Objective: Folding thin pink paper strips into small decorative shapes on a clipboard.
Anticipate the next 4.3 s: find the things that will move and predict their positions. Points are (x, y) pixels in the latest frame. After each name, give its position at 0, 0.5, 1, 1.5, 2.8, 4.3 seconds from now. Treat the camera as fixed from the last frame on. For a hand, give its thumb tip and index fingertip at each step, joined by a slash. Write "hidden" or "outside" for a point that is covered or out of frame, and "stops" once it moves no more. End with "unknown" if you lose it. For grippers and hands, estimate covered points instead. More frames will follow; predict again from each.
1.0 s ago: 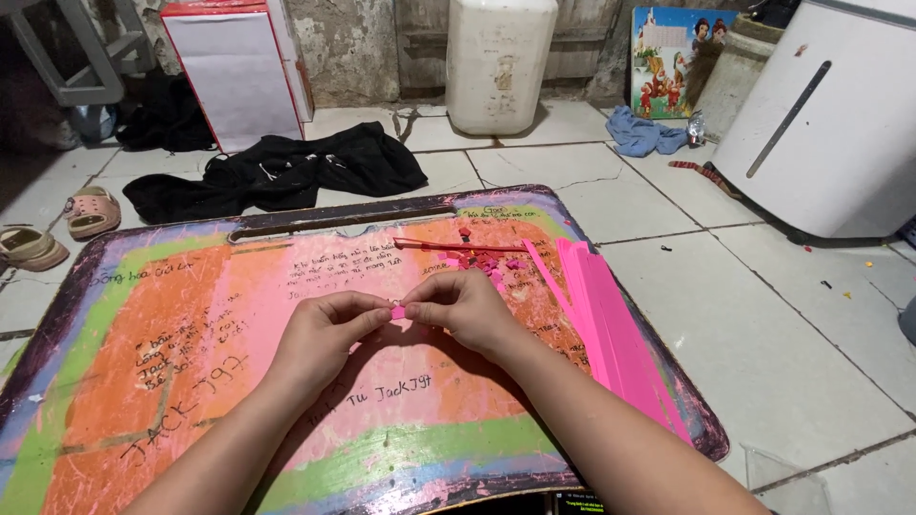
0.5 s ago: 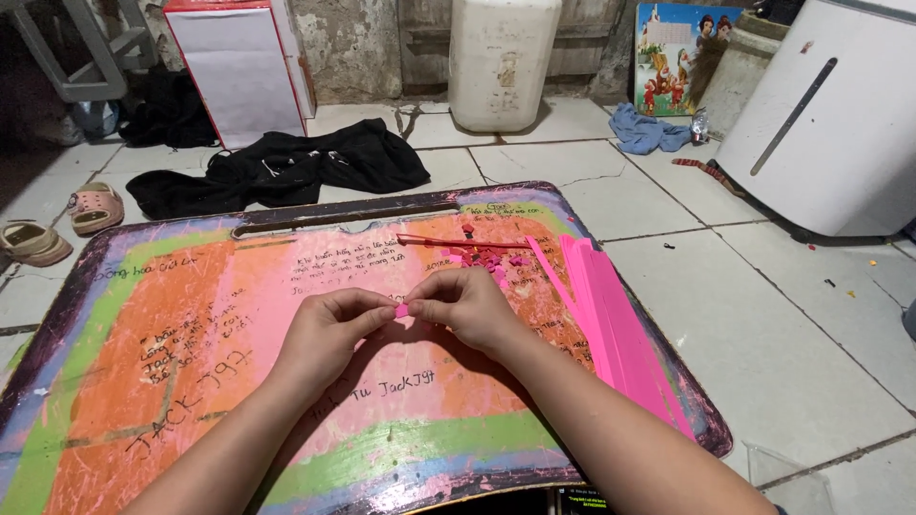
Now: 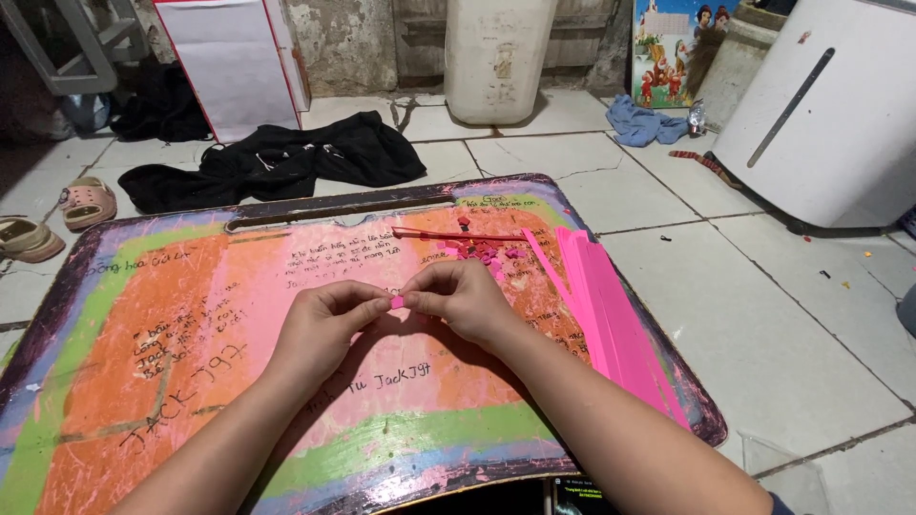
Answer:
left hand: (393, 304)/(389, 295) (394, 307)/(393, 299) (378, 293)/(387, 282) (379, 297)/(383, 288) (382, 301)/(386, 304) (443, 490)/(476, 474)
right hand: (404, 302)/(405, 293) (400, 300)/(402, 292) (399, 292)/(400, 285) (403, 294)/(400, 290) (397, 309)/(402, 311) (626, 302)/(614, 274)

